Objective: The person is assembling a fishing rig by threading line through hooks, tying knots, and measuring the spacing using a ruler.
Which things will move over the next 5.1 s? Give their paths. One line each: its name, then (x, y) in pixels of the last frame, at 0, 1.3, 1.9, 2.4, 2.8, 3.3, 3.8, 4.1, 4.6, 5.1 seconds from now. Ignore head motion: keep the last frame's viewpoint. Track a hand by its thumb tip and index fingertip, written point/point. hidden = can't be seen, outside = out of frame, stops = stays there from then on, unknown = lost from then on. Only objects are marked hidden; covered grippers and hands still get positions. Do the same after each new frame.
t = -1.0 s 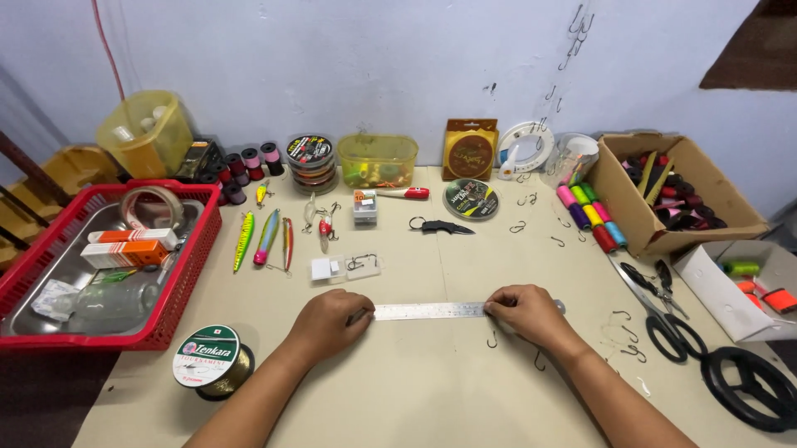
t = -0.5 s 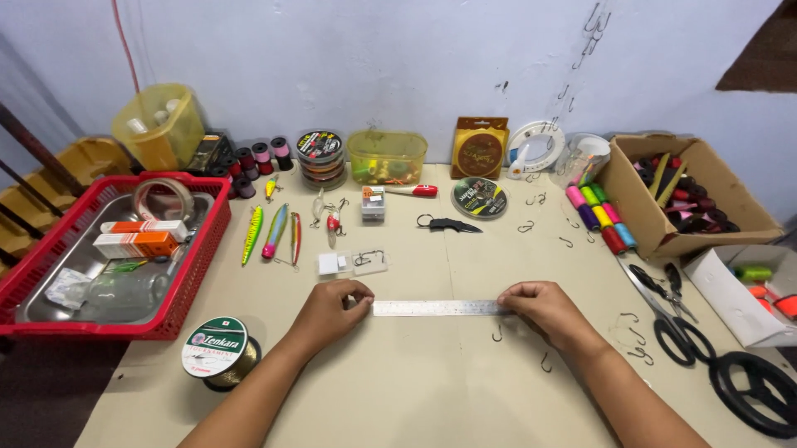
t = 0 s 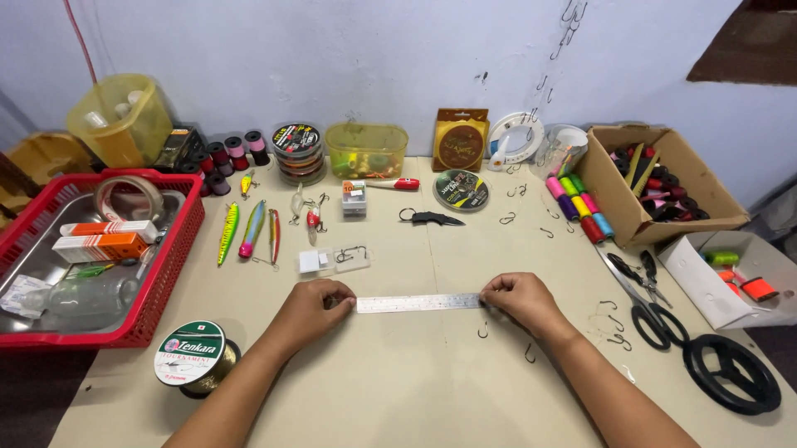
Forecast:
thin clear fishing line: (418, 299) (419, 298) (418, 299) (418, 299) (418, 299) (377, 273) (422, 231) (416, 238) (412, 257) (384, 294)
left hand: (350, 303)/(353, 299) (346, 303)/(350, 301) (351, 301)/(354, 299) (352, 300)/(354, 299) (352, 301)/(354, 300) (375, 275)/(378, 271) (414, 239)/(421, 233) (409, 241)/(416, 237) (411, 258)/(413, 256) (316, 349)/(326, 348)
right hand: (479, 300)/(481, 298) (482, 296)/(485, 299) (481, 296)/(485, 297) (483, 296)/(485, 297) (482, 297)/(485, 297) (509, 284)/(503, 265) (435, 232)/(427, 219) (423, 249)/(419, 233) (417, 262)/(413, 257) (440, 246)/(438, 247)

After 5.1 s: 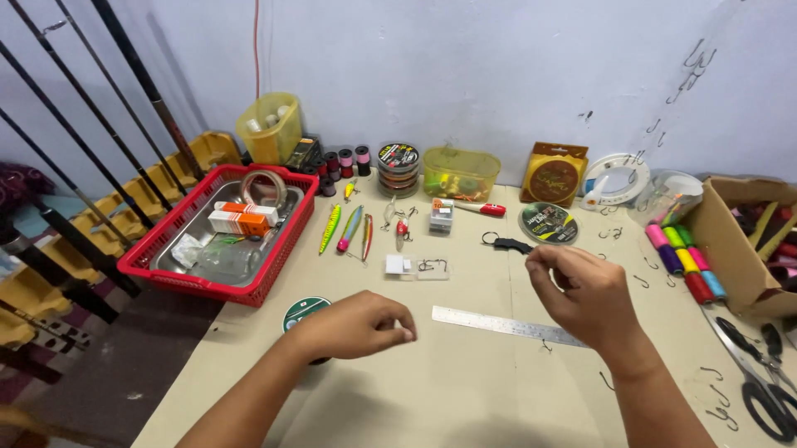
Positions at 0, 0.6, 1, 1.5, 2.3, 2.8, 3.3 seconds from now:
thin clear fishing line: (473, 296) (447, 240) (492, 206) (458, 187) (373, 159) (403, 114) (561, 243)
Tenkara line spool with green and white label: (308, 321) (295, 334) (292, 317) (295, 311) (297, 312) (296, 312) (312, 303)
left hand: (406, 332)/(414, 334) (319, 234)/(329, 235) (365, 187)/(380, 179) (271, 142)/(287, 144) (133, 91)/(152, 88) (209, 6)/(201, 35) (255, 196)/(254, 167)
right hand: (533, 261)/(531, 262) (568, 251)/(567, 256) (615, 239)/(611, 244) (635, 229)/(632, 231) (609, 232)/(604, 238) (584, 240)/(581, 243) (567, 247)/(564, 252)

